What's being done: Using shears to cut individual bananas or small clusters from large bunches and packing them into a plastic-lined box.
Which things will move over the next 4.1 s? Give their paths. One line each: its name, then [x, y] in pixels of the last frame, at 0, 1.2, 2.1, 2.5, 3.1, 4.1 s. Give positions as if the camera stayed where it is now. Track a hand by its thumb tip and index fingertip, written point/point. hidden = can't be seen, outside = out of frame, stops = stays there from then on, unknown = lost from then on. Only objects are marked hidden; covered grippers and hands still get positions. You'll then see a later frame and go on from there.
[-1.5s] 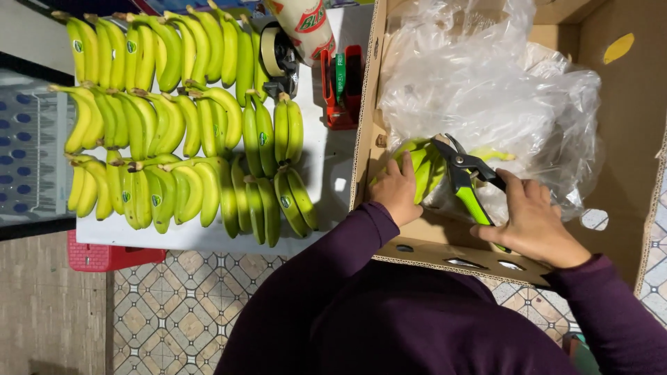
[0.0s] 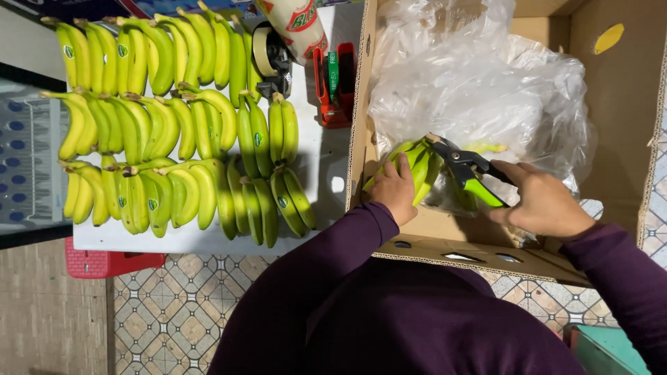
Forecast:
black and green pruning shears: [464, 170] [471, 175] [452, 168] [460, 170] [489, 175] [476, 177]
right hand: [489, 215]/[492, 160] [489, 225]/[506, 169] [456, 206]/[479, 165] [470, 206]/[482, 167] [516, 214]/[516, 156] [495, 224]/[506, 169]

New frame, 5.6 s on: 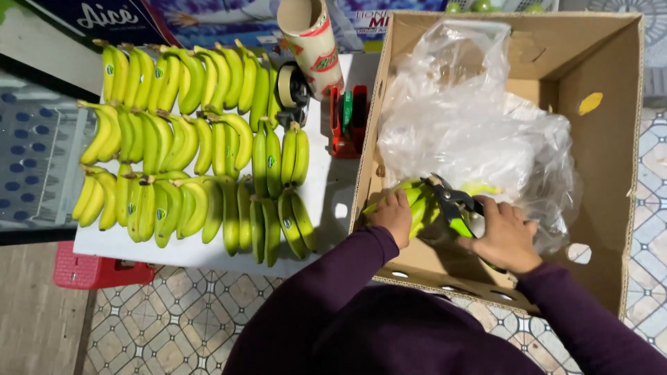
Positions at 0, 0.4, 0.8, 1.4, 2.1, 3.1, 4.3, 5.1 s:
black and green pruning shears: [453, 204] [459, 200] [498, 222] [484, 218] [473, 227] [478, 241] [497, 226] [476, 228]
bunch of green bananas: [416, 204] [415, 207] [415, 207] [415, 219] [412, 224] [415, 228] [416, 218] [411, 222]
left hand: [398, 237]/[398, 191] [407, 241]/[398, 191] [415, 237]/[394, 193] [409, 251]/[397, 193] [405, 266]/[397, 200] [406, 263]/[399, 200] [402, 252]/[402, 191] [393, 271]/[394, 198]
right hand: [453, 240]/[477, 199] [466, 227]/[472, 199] [533, 252]/[488, 233] [523, 236]/[472, 236] [504, 247]/[466, 242] [502, 274]/[477, 262] [539, 247]/[481, 254] [499, 255]/[468, 264]

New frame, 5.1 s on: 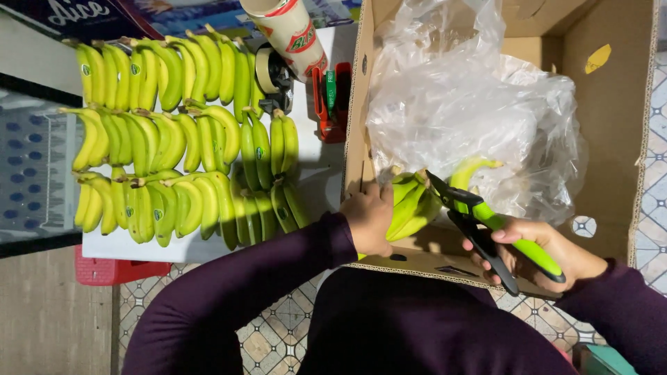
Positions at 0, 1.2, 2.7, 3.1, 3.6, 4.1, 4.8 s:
black and green pruning shears: [471, 210] [518, 229] [499, 223] [487, 238] [494, 240] [503, 219] [492, 226]
bunch of green bananas: [405, 206] [412, 194] [410, 203] [410, 212] [407, 220] [410, 207] [412, 212]
left hand: [389, 258]/[386, 183] [381, 189]/[398, 176] [382, 199]/[404, 177] [388, 198]/[404, 188] [376, 206]/[405, 193] [389, 195]/[399, 194] [394, 197]/[399, 201]
right hand: [496, 237]/[465, 247] [580, 224]/[498, 256] [567, 263]/[524, 192] [567, 267]/[503, 201] [544, 264]/[496, 205] [530, 200]/[499, 175] [538, 221]/[491, 188]

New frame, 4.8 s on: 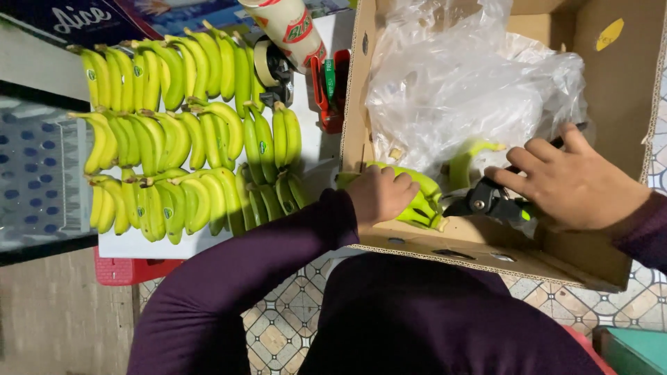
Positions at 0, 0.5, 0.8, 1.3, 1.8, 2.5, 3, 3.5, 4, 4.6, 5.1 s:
black and green pruning shears: [493, 203] [473, 194] [471, 186] [528, 144] [478, 168] stops
bunch of green bananas: [415, 197] [405, 169] [403, 156] [418, 189] [425, 191] [461, 140] [409, 117] stops
single yellow-green banana: [461, 161] [461, 161] [461, 161] [461, 161] [461, 161] [461, 161] [461, 161] [461, 161] [469, 149] [523, 139] [433, 169]
single green banana: hidden hidden hidden hidden hidden [324, 169] [394, 169] [411, 193] [399, 193] [397, 187] [394, 196]
green banana with sticker: hidden hidden hidden hidden hidden [306, 199] [365, 172] [386, 199] [375, 194] [370, 197] [365, 203]
left hand: [396, 182]/[401, 187] [400, 201]/[423, 168] [406, 178]/[417, 147] [381, 219]/[398, 159] [408, 234]/[413, 157] [337, 183]/[333, 161] [389, 151]/[367, 140] [403, 160]/[410, 161] [386, 164]/[395, 163] [377, 160]/[395, 155] [377, 158]/[394, 155]
right hand: [545, 201]/[495, 169] [523, 205]/[461, 168] [510, 171]/[475, 159] [516, 172]/[565, 140] [439, 195]/[434, 137] [475, 148]/[467, 88] [420, 147]/[420, 116] [409, 193]/[407, 175] [451, 173]/[461, 155] [520, 143]/[520, 127] [440, 164]/[420, 172]

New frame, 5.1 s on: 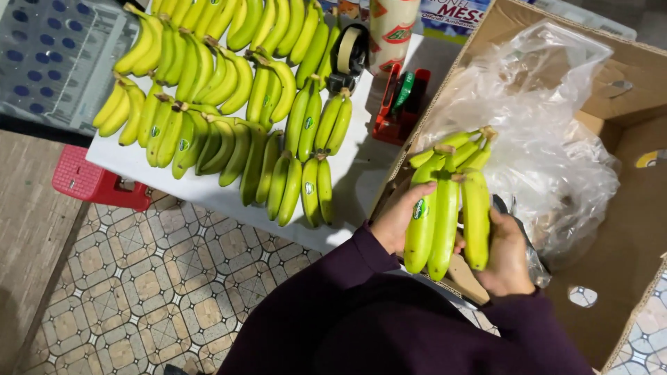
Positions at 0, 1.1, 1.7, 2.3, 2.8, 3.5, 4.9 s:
single yellow-green banana: [476, 214] hidden [507, 254] [301, 185] [375, 153] [367, 139] [380, 125]
single green banana: [444, 223] hidden [475, 277] [267, 185] [344, 143] [339, 134] [341, 117]
green banana with sticker: [420, 218] [470, 213] [469, 216] stops
left hand: [450, 183]/[454, 186] [502, 209]/[487, 183] [495, 242]/[501, 225] [274, 174]/[286, 159] [306, 198]/[314, 189] [264, 182]/[272, 177] [235, 203]/[241, 197]
right hand: [491, 211]/[464, 211] [591, 247]/[581, 218] [474, 260]/[464, 236] [288, 210]/[294, 196] [344, 163]/[360, 164] [347, 153]/[350, 152] [373, 137]/[384, 133]

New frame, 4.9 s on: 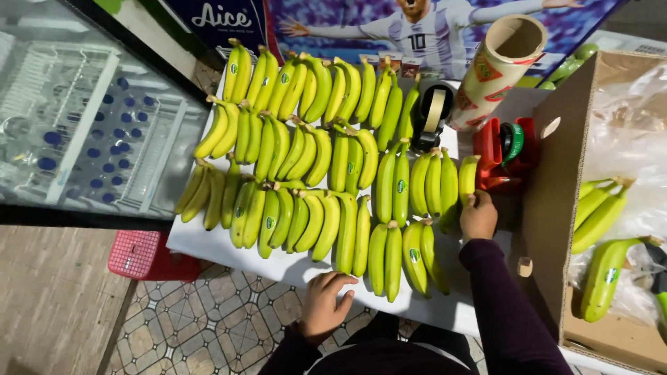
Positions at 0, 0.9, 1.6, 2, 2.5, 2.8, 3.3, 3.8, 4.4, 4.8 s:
black and green pruning shears: [660, 283] [660, 283] [660, 283] [660, 283] [660, 283] outside [665, 271] outside outside outside
bunch of green bananas: [596, 211] [596, 211] [596, 211] [596, 211] [596, 211] [599, 198] [601, 210] [602, 231] [663, 273] [642, 271]
left hand: [351, 291]/[356, 283] [346, 294]/[350, 287] [345, 300]/[350, 292] [368, 286]/[374, 279] [643, 274]/[641, 254] [598, 212]/[584, 191] [606, 205]/[595, 179] [625, 210]/[615, 194] outside outside/[629, 249]
right hand: [470, 195]/[478, 189] [452, 209]/[463, 188] [444, 197]/[441, 192] [441, 240]/[445, 211] outside outside [644, 307]/outside outside outside outside

